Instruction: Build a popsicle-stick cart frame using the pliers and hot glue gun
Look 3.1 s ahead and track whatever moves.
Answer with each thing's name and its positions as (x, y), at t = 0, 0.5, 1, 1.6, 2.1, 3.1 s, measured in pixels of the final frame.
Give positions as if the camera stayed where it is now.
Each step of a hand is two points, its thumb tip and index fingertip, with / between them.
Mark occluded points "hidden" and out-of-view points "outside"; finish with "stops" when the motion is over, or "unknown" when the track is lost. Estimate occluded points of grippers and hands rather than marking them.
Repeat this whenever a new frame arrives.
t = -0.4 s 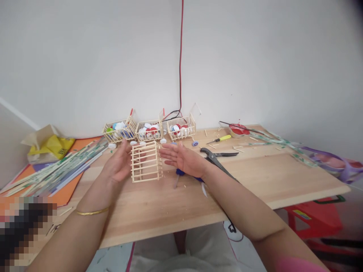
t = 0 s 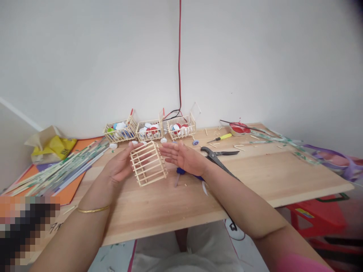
bare wooden stick cart frame: (148, 164) (147, 165) (138, 163) stops
left hand: (134, 142)/(144, 145) (136, 144)/(143, 146) (130, 144)/(135, 146) (132, 143)/(137, 145) stops
right hand: (177, 139)/(161, 145) (171, 147)/(161, 151) (164, 178)/(164, 172) (165, 168)/(165, 169) (167, 169)/(168, 171) (166, 165)/(166, 167)

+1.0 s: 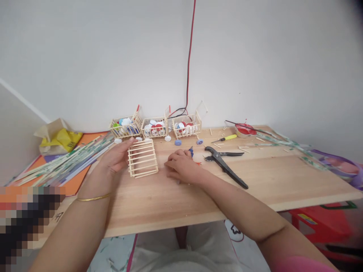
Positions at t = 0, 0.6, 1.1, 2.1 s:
right hand: (167, 175)/(167, 169) (168, 165)/(169, 166) (170, 167)/(171, 168) (170, 163)/(170, 165)

